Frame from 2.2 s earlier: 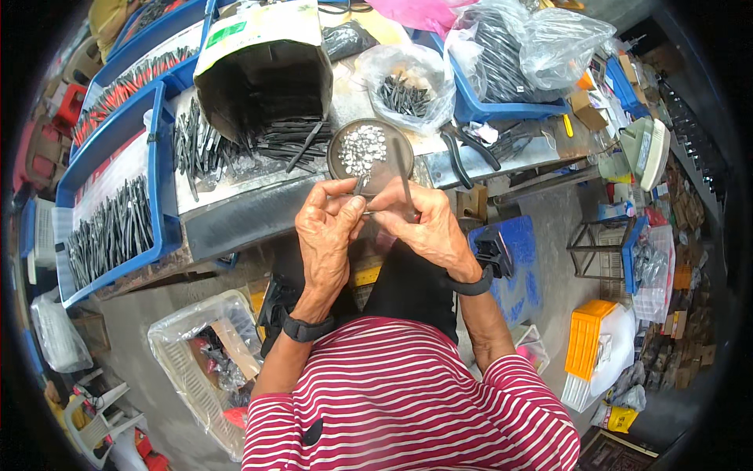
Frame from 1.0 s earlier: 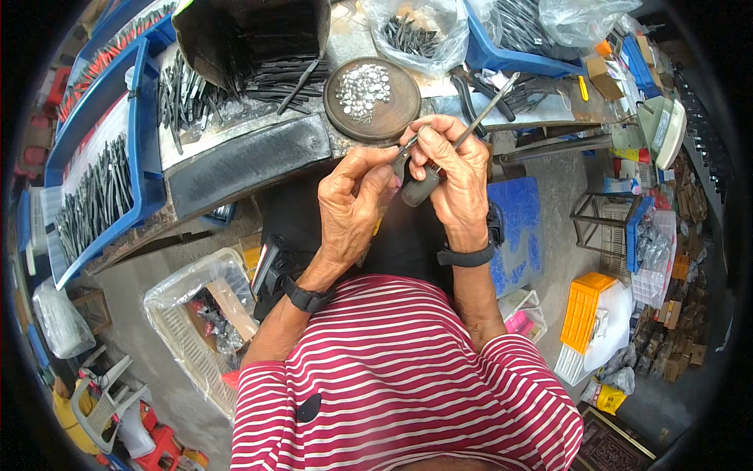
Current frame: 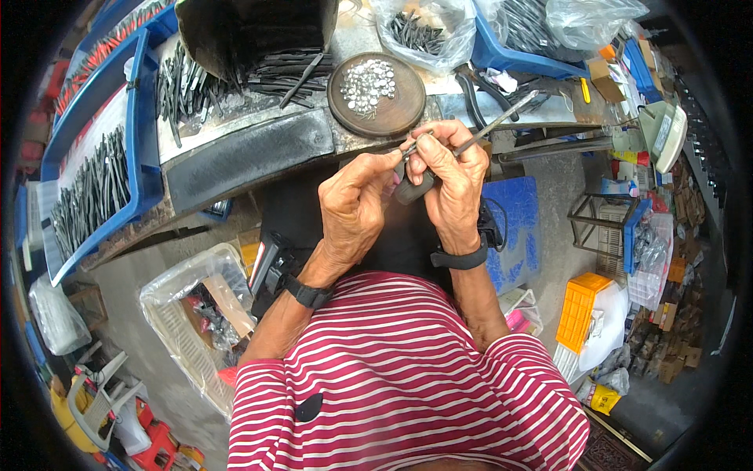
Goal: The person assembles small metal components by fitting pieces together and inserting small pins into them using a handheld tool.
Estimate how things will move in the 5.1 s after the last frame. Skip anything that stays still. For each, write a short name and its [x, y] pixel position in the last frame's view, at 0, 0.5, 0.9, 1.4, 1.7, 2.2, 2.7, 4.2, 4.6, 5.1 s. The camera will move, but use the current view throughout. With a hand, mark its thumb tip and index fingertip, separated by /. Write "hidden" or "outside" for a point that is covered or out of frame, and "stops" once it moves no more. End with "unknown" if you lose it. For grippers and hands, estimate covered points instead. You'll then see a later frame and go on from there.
screwdriver-like tool with dark handle: [459, 150] [456, 159] [449, 145] [438, 121] [445, 57] [497, 45] [402, 74] [431, 125] [421, 131] [414, 127]
slim black metal handle piece: [401, 157] [398, 165] [387, 150] [340, 129] [322, 125] [323, 131] [329, 131] [373, 140] [375, 141] [381, 144]
left hand: [385, 166]/[396, 159] [380, 173]/[392, 170] [378, 160]/[383, 150] [333, 138]/[336, 130] [313, 134]/[312, 128] [318, 136]/[319, 130] [322, 140]/[323, 132] [369, 146]/[372, 133] [371, 152]/[375, 139] [378, 146]/[382, 130]
right hand: [425, 137]/[420, 134] [422, 148]/[420, 147] [408, 132]/[407, 129] [398, 95]/[384, 92] [425, 40]/[412, 19] [490, 24]/outside [382, 84]/[364, 59] [402, 116]/[406, 104] [385, 138]/[387, 134] [390, 122]/[390, 139]

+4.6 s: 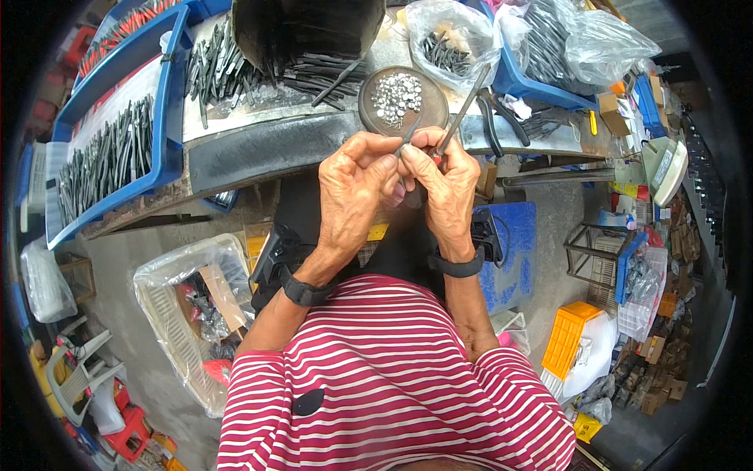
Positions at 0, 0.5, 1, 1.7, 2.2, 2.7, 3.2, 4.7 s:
screwdriver-like tool with dark handle: [444, 145] [437, 140] [420, 118] [433, 124] [446, 126] [410, 139] [413, 150] [452, 123]
slim black metal handle piece: [400, 148] [405, 152] [262, 92] hidden hidden hidden hidden hidden
slim black metal handle piece: [335, 84] [335, 84] [335, 84] [335, 84] [335, 84] [348, 80] [346, 89] [391, 131]
left hand: [396, 159]/[401, 146] [402, 154]/[408, 140] [260, 107]/[258, 86] [211, 95]/[202, 66] [329, 90]/[325, 79] [332, 92]/[329, 86] [326, 99]/[326, 92] [386, 145]/[390, 132]
right hand: [410, 147]/[411, 143] [416, 133]/[412, 149] [402, 118]/[396, 129] [412, 126]/[410, 131] [425, 124]/[423, 118] [403, 142]/[408, 123] [413, 154]/[412, 132] [413, 127]/[412, 116]

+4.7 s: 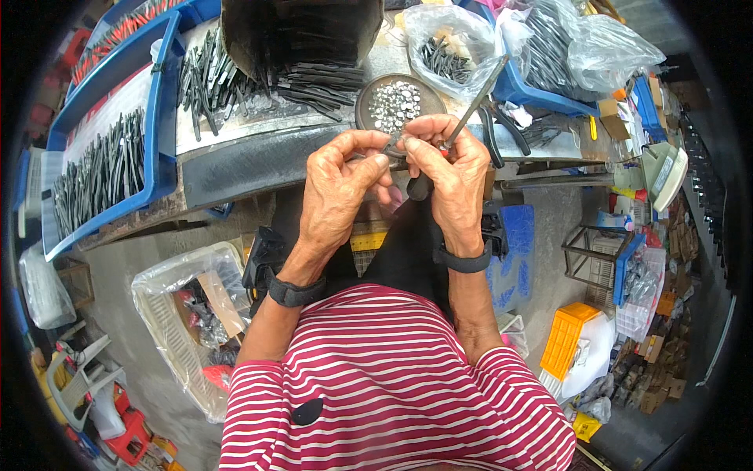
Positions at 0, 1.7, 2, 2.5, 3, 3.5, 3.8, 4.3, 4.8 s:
screwdriver-like tool with dark handle: [453, 137] [436, 139] [431, 141] [432, 139] [434, 141] [436, 137] [439, 132] [442, 133] [448, 134]
left hand: [385, 159]/[389, 144] [380, 171]/[383, 159] [381, 169]/[383, 156] [386, 164]/[383, 151] [386, 166]/[385, 153] [385, 163]/[388, 150] [380, 157]/[387, 143] stops
right hand: [413, 140]/[411, 128] [404, 153]/[416, 152] [404, 152]/[413, 148] [402, 147]/[412, 143] [403, 147]/[413, 145] [404, 143]/[415, 140] [406, 140]/[416, 135] [409, 140]/[420, 134] [417, 140]/[426, 128]

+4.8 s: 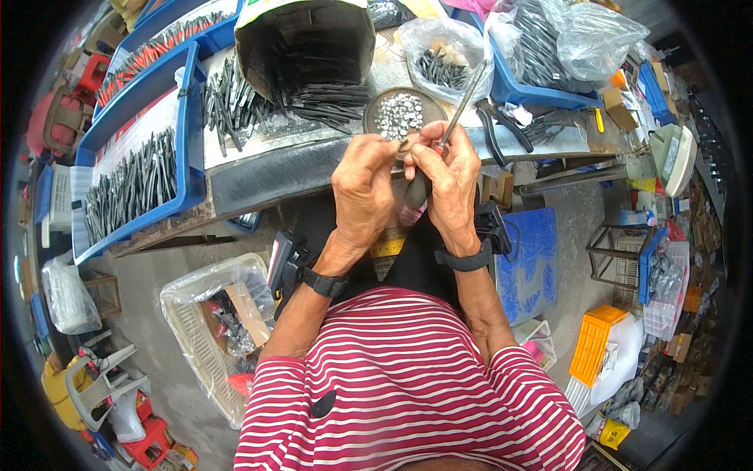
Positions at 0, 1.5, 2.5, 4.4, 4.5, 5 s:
screwdriver-like tool with dark handle: [446, 137] [445, 144] [456, 69] [464, 67] stops
slim black metal handle piece: [400, 147] [401, 153] [381, 148] [389, 154] stops
right hand: [418, 144]/[426, 133] [414, 148]/[424, 136] [446, 74]/[444, 67] [451, 71]/[459, 70] stops

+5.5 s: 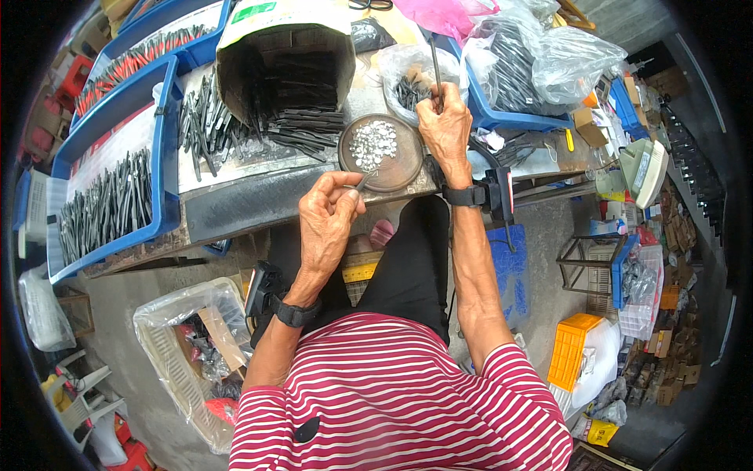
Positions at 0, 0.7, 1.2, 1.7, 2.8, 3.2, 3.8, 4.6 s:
screwdriver-like tool with dark handle: [440, 94] [440, 93] [453, 111] [442, 150] [437, 174] [439, 174] [437, 172] [446, 184]
slim black metal handle piece: [361, 184] [360, 184] [360, 183] [374, 185] [382, 190] [384, 191] [382, 193] [389, 199]
short black metal tip piece: hidden hidden hidden [416, 147] [402, 178] [400, 178] [398, 181] [400, 194]
left hand: [356, 191]/[361, 178] [356, 191]/[361, 179] [356, 190]/[360, 178] [367, 194]/[372, 179] [374, 197]/[377, 184] [377, 201]/[380, 185] [376, 202]/[382, 186] [372, 208]/[386, 199]
right hand: [429, 100]/[435, 94] [432, 100]/[435, 91] [429, 112]/[433, 94] [424, 149]/[411, 125] [415, 163]/[414, 164] [410, 160]/[412, 161] [408, 161]/[410, 165] [411, 178]/[416, 183]

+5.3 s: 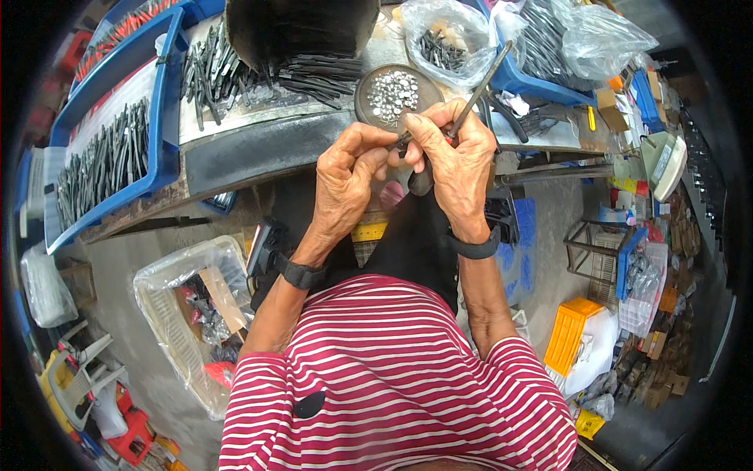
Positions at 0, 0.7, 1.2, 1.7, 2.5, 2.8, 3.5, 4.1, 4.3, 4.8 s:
screwdriver-like tool with dark handle: [454, 130] [501, 71] [500, 67] [570, 99] [479, 130] [458, 132] [425, 135] [453, 138] [458, 145] [459, 154]
slim black metal handle piece: [399, 144] [360, 124] [365, 129] [365, 128] [373, 118] [374, 121] [375, 134] [391, 132] [397, 135] [402, 138]
short black metal tip piece: [407, 138] [369, 115] [379, 119] [382, 118] [380, 100] [382, 103] [383, 119] [399, 116] [407, 118] [414, 120]
left hand: [384, 152]/[393, 143] [354, 132]/[353, 122] [359, 131]/[357, 124] [361, 133]/[360, 123] [365, 131]/[367, 114] [366, 136]/[369, 122] [367, 145]/[370, 132] [380, 145]/[383, 131] [385, 146]/[389, 133] [392, 151]/[396, 137]
right hand: [412, 118]/[422, 126] [485, 54]/[476, 39] [471, 52]/[462, 33] [584, 89]/[570, 54] [442, 122]/[443, 107] [434, 127]/[437, 110] [416, 145]/[421, 126] [414, 141]/[416, 138] [408, 146]/[411, 138] [408, 147]/[419, 135]

